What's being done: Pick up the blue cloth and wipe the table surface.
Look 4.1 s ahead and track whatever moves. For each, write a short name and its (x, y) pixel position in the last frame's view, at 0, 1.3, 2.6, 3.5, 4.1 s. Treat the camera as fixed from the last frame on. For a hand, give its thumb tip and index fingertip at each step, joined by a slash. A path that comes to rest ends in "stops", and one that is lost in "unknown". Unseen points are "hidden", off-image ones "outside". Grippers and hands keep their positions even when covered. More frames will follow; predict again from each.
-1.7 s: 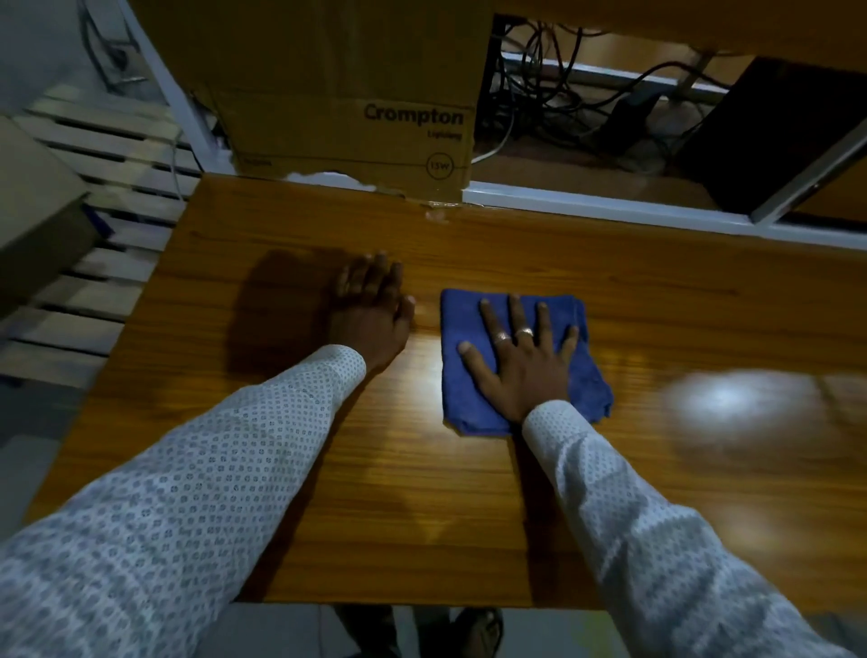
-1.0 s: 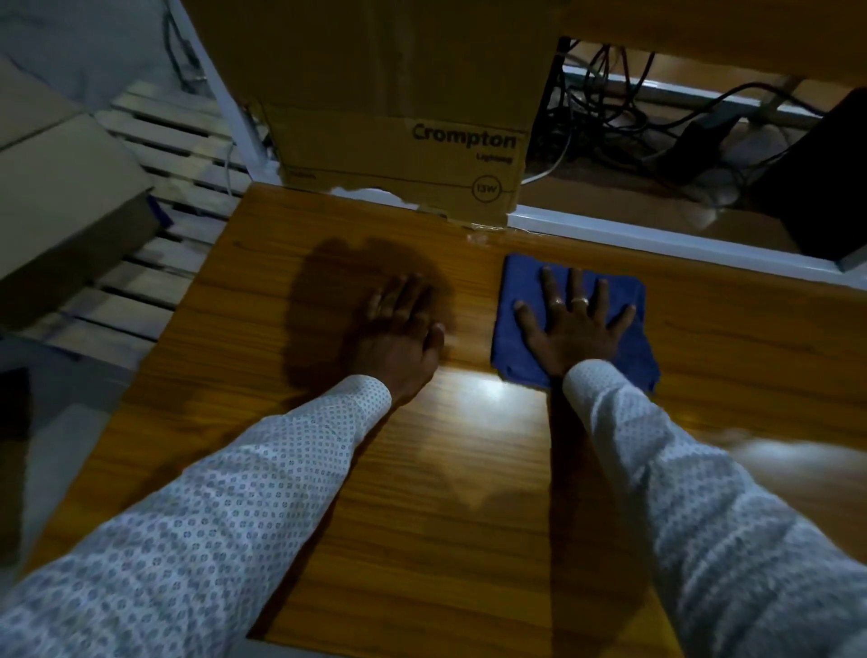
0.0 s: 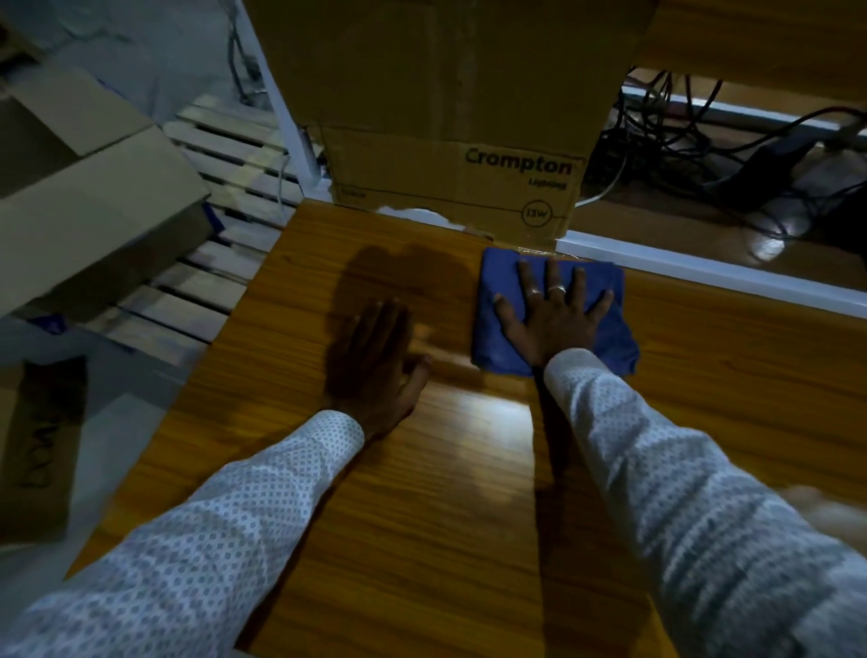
blue cloth: (553, 313) (570, 410) (539, 515) (532, 580) (513, 550)
left hand: (424, 360)/(402, 312) (409, 352)/(403, 311) (411, 353)/(404, 311) (344, 513)/(354, 451) (341, 506)/(353, 449)
right hand: (499, 298)/(525, 264) (508, 391)/(537, 343) (476, 491)/(509, 429) (465, 559)/(495, 483) (438, 522)/(483, 458)

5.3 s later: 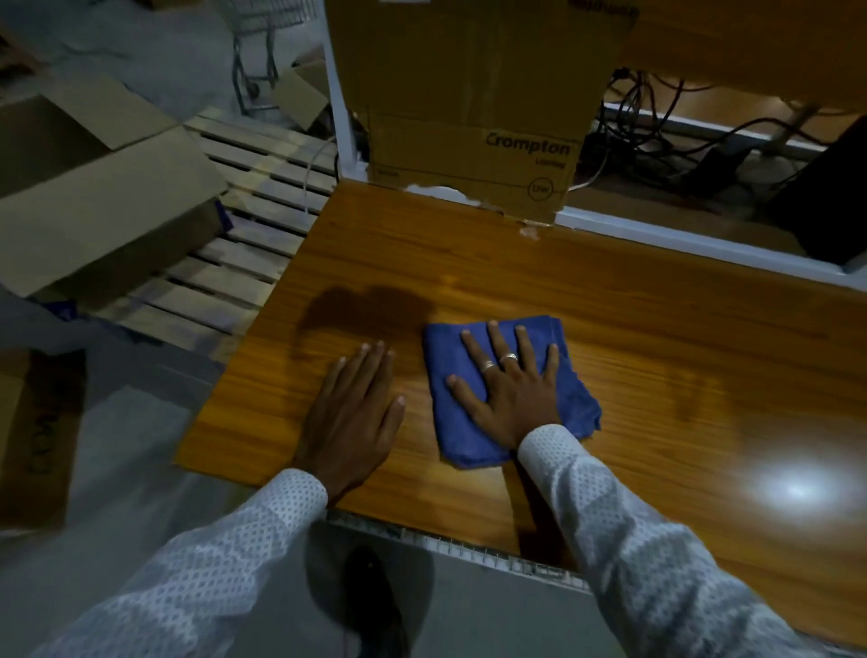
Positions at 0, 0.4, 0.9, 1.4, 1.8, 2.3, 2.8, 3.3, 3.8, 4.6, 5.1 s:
blue cloth: (505, 389) (474, 341) (483, 306) (467, 277) (459, 267) (439, 260) (396, 257) (382, 249) (362, 243) (348, 272) (370, 296)
left hand: (399, 398)/(384, 354) (400, 398)/(386, 353) (396, 324)/(381, 301) (402, 322)/(383, 297) (408, 320)/(383, 300) (399, 322)/(378, 302) (380, 350)/(346, 327) (379, 349)/(345, 327) (378, 348)/(345, 327) (352, 380)/(310, 353) (352, 380)/(308, 355)
right hand: (454, 378)/(472, 331) (421, 330)/(440, 291) (441, 300)/(451, 262) (425, 276)/(429, 241) (418, 270)/(417, 235) (398, 262)/(396, 231) (354, 266)/(350, 232) (340, 256)/(337, 225) (326, 257)/(316, 223) (303, 289)/(294, 254) (325, 319)/(312, 278)

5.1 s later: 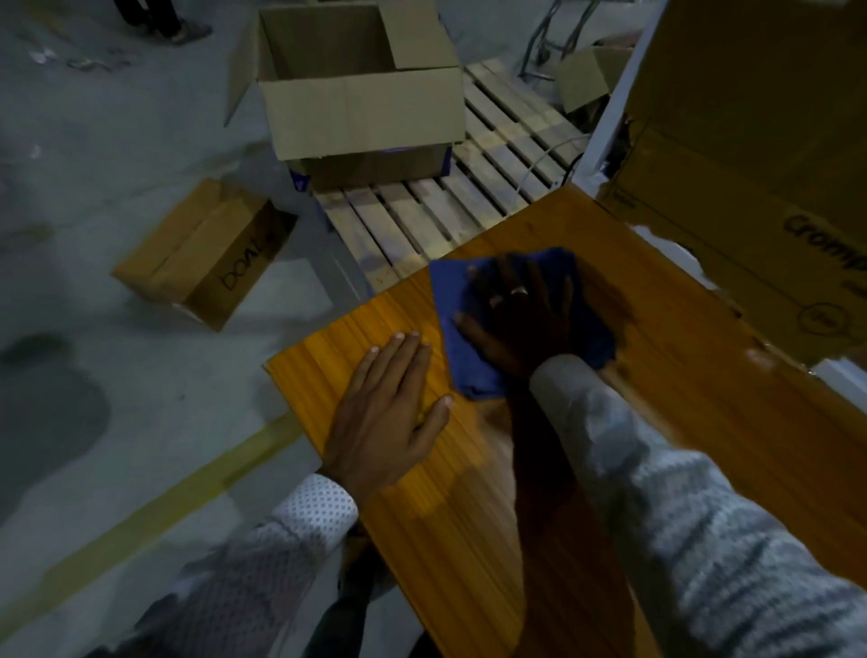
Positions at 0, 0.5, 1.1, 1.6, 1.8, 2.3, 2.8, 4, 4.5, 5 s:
blue cloth: (518, 322) (542, 345) (543, 343) (478, 345) (414, 371) (378, 400) (389, 450) outside outside outside
left hand: (443, 397)/(421, 344) (445, 397)/(421, 345) (413, 433)/(400, 390) (365, 479)/(333, 422) (343, 498)/(306, 439) (304, 510)/(263, 454) (257, 491)/(216, 435) (575, 588)/(567, 515) outside outside
right hand: (459, 318)/(473, 270) (486, 335)/(495, 287) (487, 329)/(501, 283) (417, 338)/(435, 288) (356, 377)/(367, 316) (319, 417)/(326, 351) (331, 470)/(336, 397) outside/(569, 645) outside outside

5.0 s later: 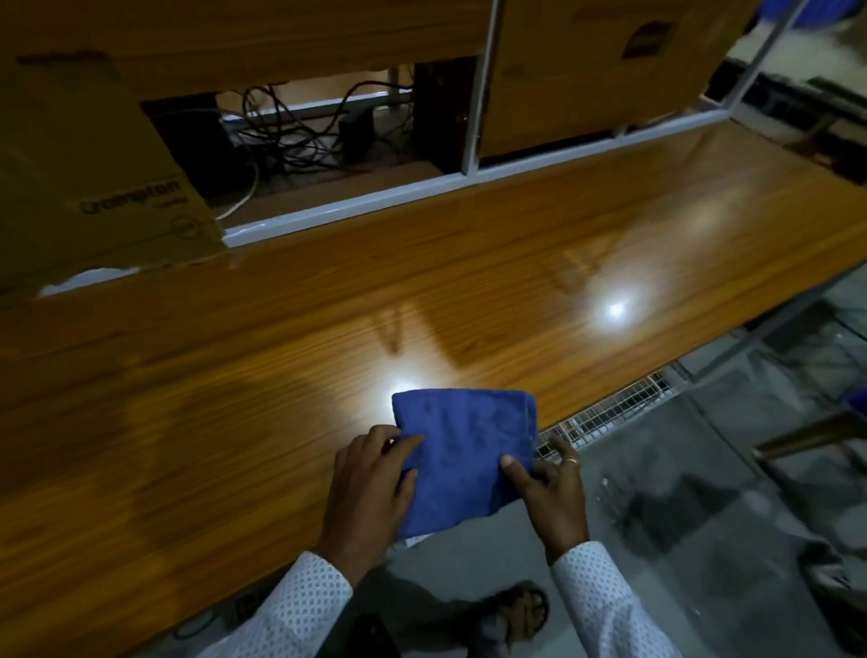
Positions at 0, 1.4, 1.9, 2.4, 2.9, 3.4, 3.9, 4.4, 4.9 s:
blue cloth: (463, 454) (776, 369) outside outside outside outside outside outside outside
left hand: (415, 470)/(420, 437) (714, 332)/(730, 325) outside outside outside outside outside outside outside
right hand: (501, 461)/(543, 437) (815, 391)/(821, 387) outside outside outside outside outside outside outside

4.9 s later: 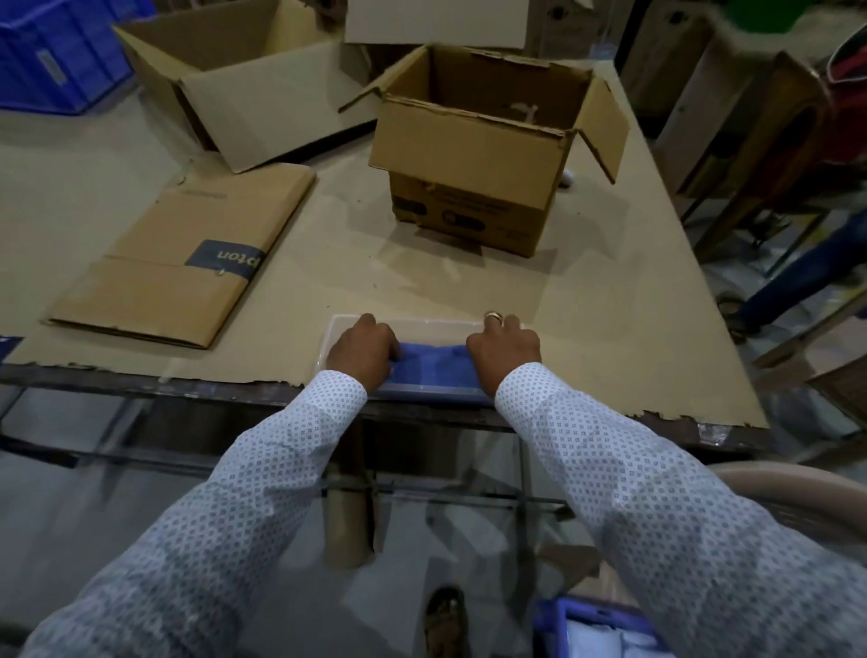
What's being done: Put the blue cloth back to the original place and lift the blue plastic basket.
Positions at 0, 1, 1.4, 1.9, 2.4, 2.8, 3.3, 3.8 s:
blue cloth: (433, 369) (448, 383) (448, 383) (448, 383) (448, 383) (448, 383) (448, 383) hidden
blue plastic basket with white packets: (603, 632) (603, 632) outside outside outside outside outside outside
left hand: (384, 363)/(399, 350) outside outside outside outside outside outside unknown
right hand: (493, 364)/(480, 344) outside outside outside outside outside outside outside

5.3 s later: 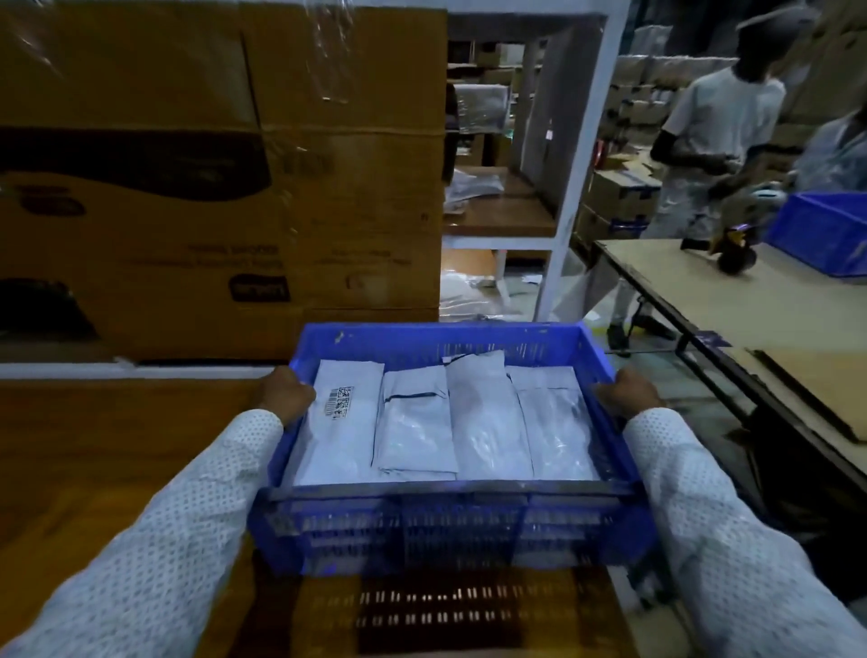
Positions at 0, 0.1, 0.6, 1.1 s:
blue plastic basket with white packets: (450, 445) (448, 440) (450, 417) (451, 415)
left hand: (301, 389)/(296, 393) (302, 388)/(299, 392) (313, 368)/(304, 379) (310, 363)/(303, 374)
right hand: (597, 387)/(613, 389) (594, 381)/(606, 384) (582, 366)/(588, 365) (579, 365)/(588, 365)

